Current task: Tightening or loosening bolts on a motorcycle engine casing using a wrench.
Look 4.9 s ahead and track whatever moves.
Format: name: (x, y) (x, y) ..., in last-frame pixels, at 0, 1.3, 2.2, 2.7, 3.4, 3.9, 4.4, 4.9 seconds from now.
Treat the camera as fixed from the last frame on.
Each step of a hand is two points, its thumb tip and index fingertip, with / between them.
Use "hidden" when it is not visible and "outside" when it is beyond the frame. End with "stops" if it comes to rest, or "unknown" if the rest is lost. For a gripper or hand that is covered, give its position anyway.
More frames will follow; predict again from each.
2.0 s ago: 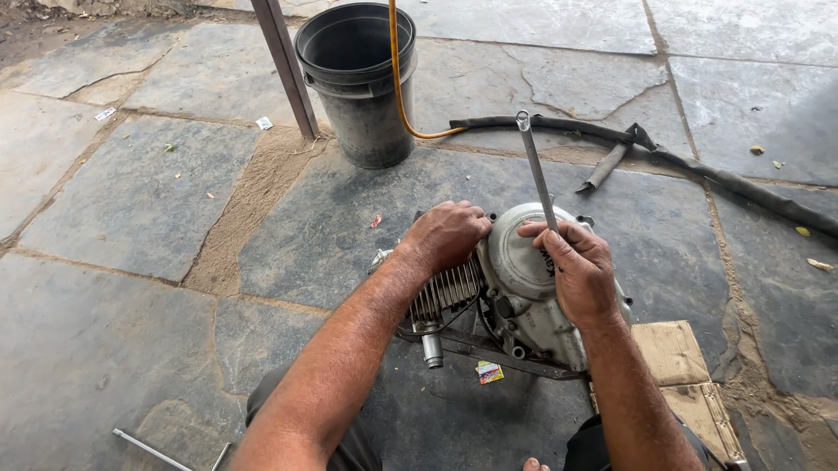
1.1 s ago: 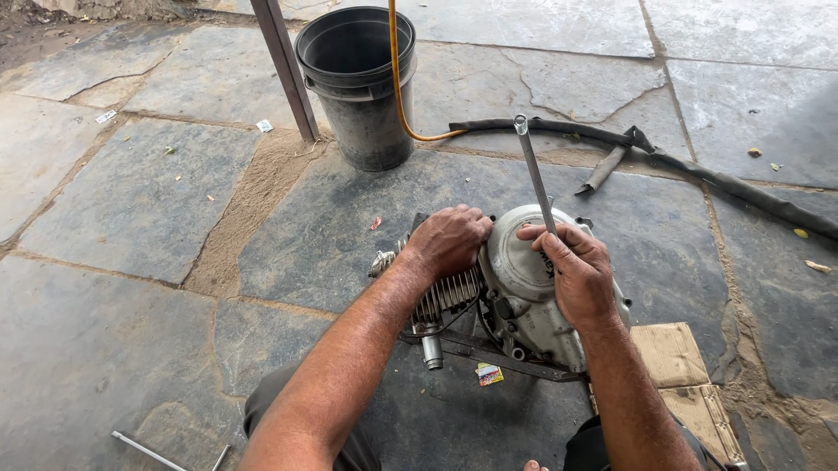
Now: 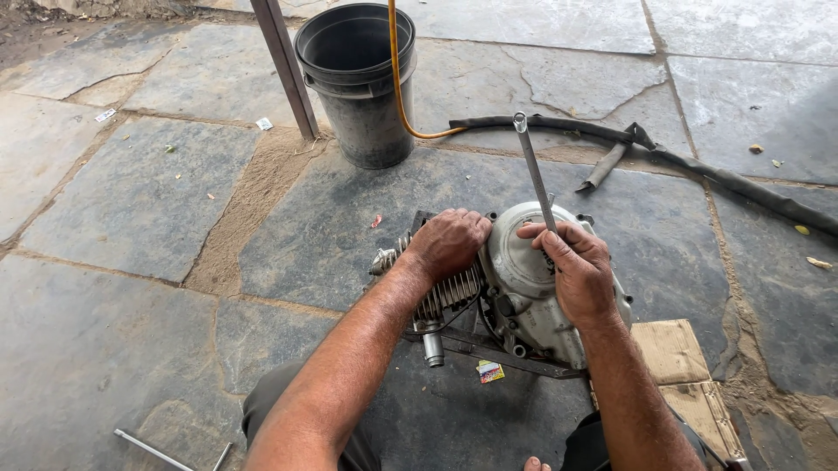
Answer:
silver ring wrench: (538, 187) (472, 267) (476, 276) (443, 275) (471, 284) (491, 290) (476, 294) (388, 267)
left hand: (480, 229)/(477, 231) (484, 225)/(483, 229) (494, 229)/(491, 220) (489, 218)/(478, 224) (484, 231)/(491, 232) (488, 231)/(489, 230) stops
right hand: (548, 235)/(536, 244) (455, 308)/(449, 308) (451, 313)/(453, 313) (407, 303)/(409, 299) (427, 260)/(411, 262) (489, 320)/(476, 324) (455, 336)/(453, 338) (406, 264)/(392, 263)

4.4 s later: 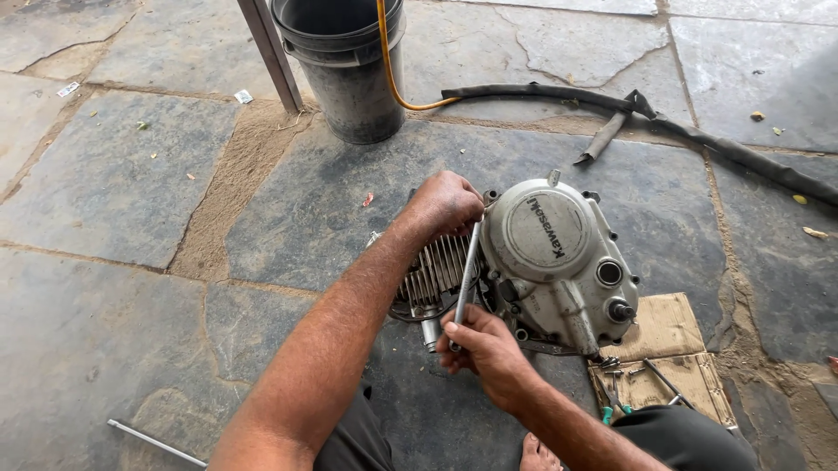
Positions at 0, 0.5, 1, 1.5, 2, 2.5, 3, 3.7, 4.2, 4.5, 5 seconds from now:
silver ring wrench: (467, 280) (373, 255) (371, 245) (478, 274) (467, 276) (405, 236) (438, 251) (487, 274) stops
right hand: (447, 325)/(444, 327) (392, 251)/(378, 250) (384, 240)/(374, 236) (470, 303)/(464, 323) (446, 317)/(444, 325) (384, 247)/(381, 234) (419, 260)/(399, 264) (480, 303)/(468, 305) (480, 308)/(465, 310) (470, 308)/(458, 310) (471, 305)/(455, 311)

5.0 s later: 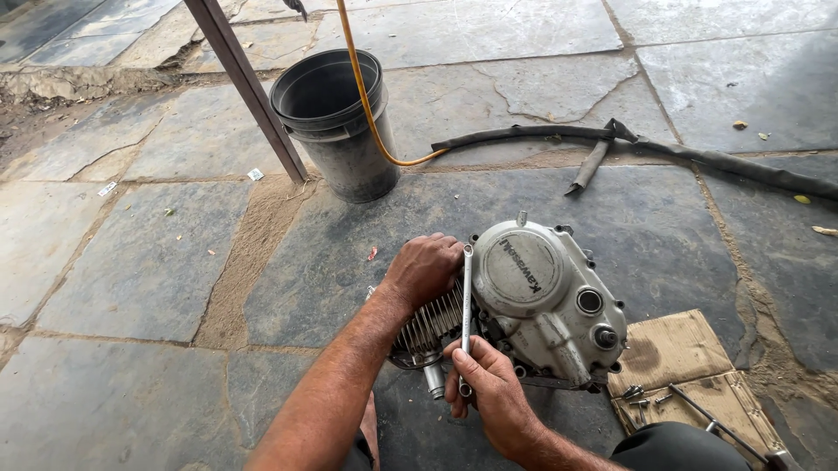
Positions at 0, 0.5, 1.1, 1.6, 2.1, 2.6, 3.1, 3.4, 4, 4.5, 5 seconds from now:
silver ring wrench: (466, 318) (456, 317) (458, 318) (459, 317) (459, 316) (462, 313) (463, 315) (457, 319) (421, 305) (360, 293) (468, 318)
right hand: (459, 350)/(445, 357) (445, 350)/(434, 357) (445, 350)/(435, 357) (445, 347)/(435, 356) (443, 348)/(435, 355) (450, 345)/(440, 352) (452, 347)/(442, 354) (437, 356)/(432, 359) (386, 337)/(386, 332) (385, 281)/(363, 291) (471, 352)/(463, 370)

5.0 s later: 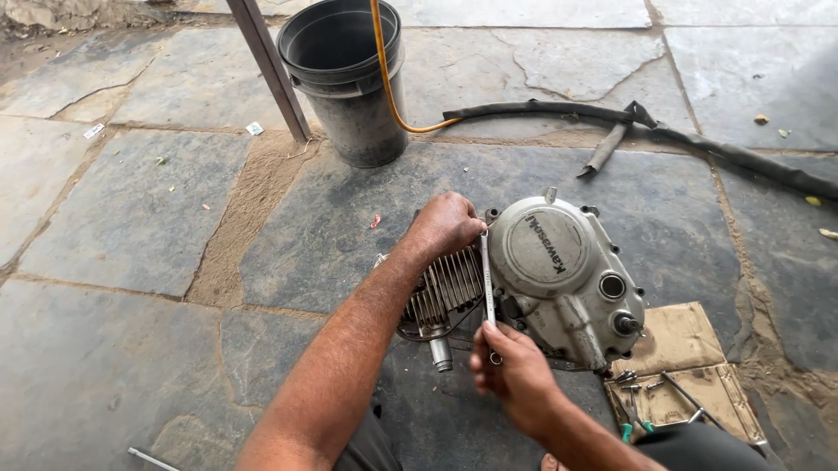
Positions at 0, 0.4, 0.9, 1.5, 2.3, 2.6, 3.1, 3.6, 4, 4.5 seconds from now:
silver ring wrench: (488, 292) (467, 296) (464, 289) (461, 281) (418, 263) (403, 257) (447, 272) (491, 288) (473, 284) (454, 290)
left hand: (479, 228)/(473, 231) (475, 230)/(473, 232) (485, 227)/(483, 229) (484, 222)/(478, 225) (472, 228)/(475, 228) (485, 228)/(484, 227) (492, 231)/(489, 232) (490, 222)/(477, 220) (487, 218)/(484, 216) (510, 239)/(508, 236)
right hand: (489, 326)/(479, 343) (451, 338)/(449, 342) (391, 282)/(389, 284) (445, 295)/(435, 317) (401, 308)/(399, 316) (388, 261)/(370, 260) (409, 270)/(396, 281) (497, 330)/(485, 350) (458, 331)/(450, 335) (421, 315)/(410, 318)

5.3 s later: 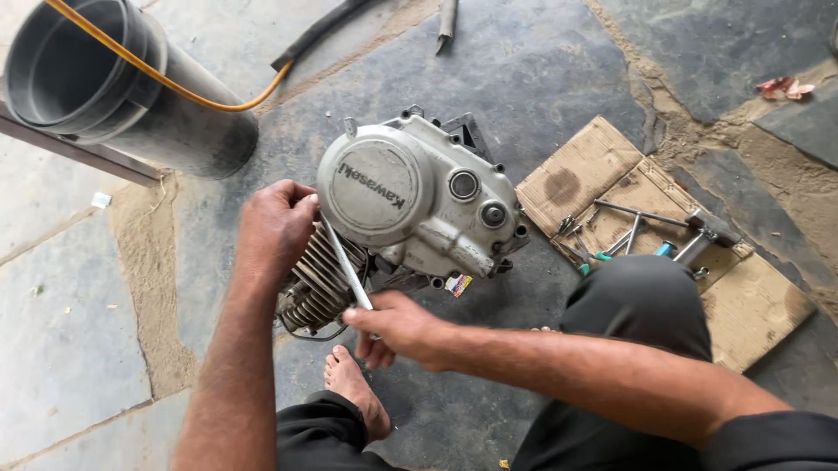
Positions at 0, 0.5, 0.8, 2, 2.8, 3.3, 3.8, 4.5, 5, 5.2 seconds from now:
silver ring wrench: (343, 263) (343, 266) (313, 274) (211, 308) (342, 263) (338, 248) (350, 215) (373, 219) (369, 232) (356, 247)
left hand: (312, 196)/(312, 197) (313, 196)/(318, 195) (308, 197)/(314, 192) (309, 194)/(312, 188) (303, 191)/(302, 191) (284, 185)/(298, 179) (314, 213)/(316, 191) (308, 212)/(314, 206) stops
right hand: (347, 313)/(359, 339) (350, 314)/(356, 334) (302, 324)/(305, 331) (241, 300)/(236, 309) (357, 310)/(354, 325) (350, 303)/(345, 313) (348, 273)/(340, 277) (371, 278)/(363, 286) (358, 292)/(353, 299) (348, 304)/(345, 314)

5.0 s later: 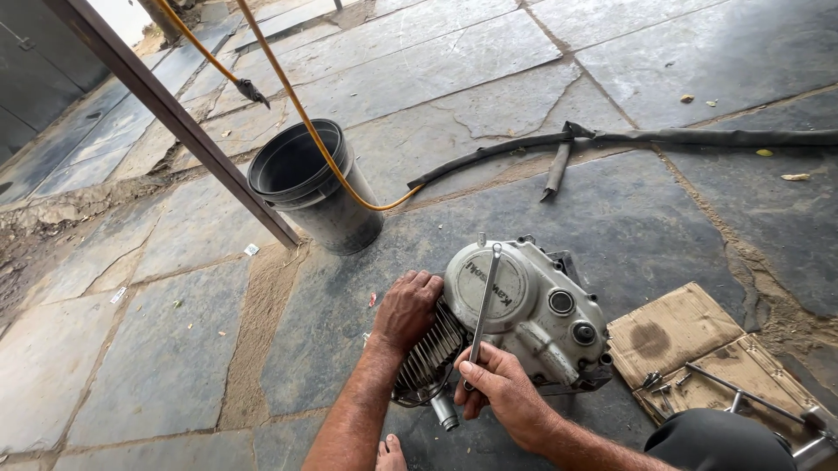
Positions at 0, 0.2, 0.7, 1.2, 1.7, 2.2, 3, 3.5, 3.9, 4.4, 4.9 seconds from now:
silver ring wrench: (482, 315) (468, 326) (458, 339) (440, 353) (426, 337) (407, 328) (422, 333) (431, 336) (464, 336) (408, 346) (371, 313)
left hand: (434, 295)/(437, 287) (436, 291)/(439, 285) (434, 284)/(436, 282) stops
right hand: (465, 362)/(457, 368) (454, 371)/(447, 380) (446, 382)/(443, 393) (433, 399)/(433, 408) (404, 376)/(404, 384) (369, 366)/(370, 382) (385, 322)/(373, 331) (412, 356)/(410, 375) (471, 369)/(463, 375) (387, 370)/(385, 370) (403, 298)/(373, 307)

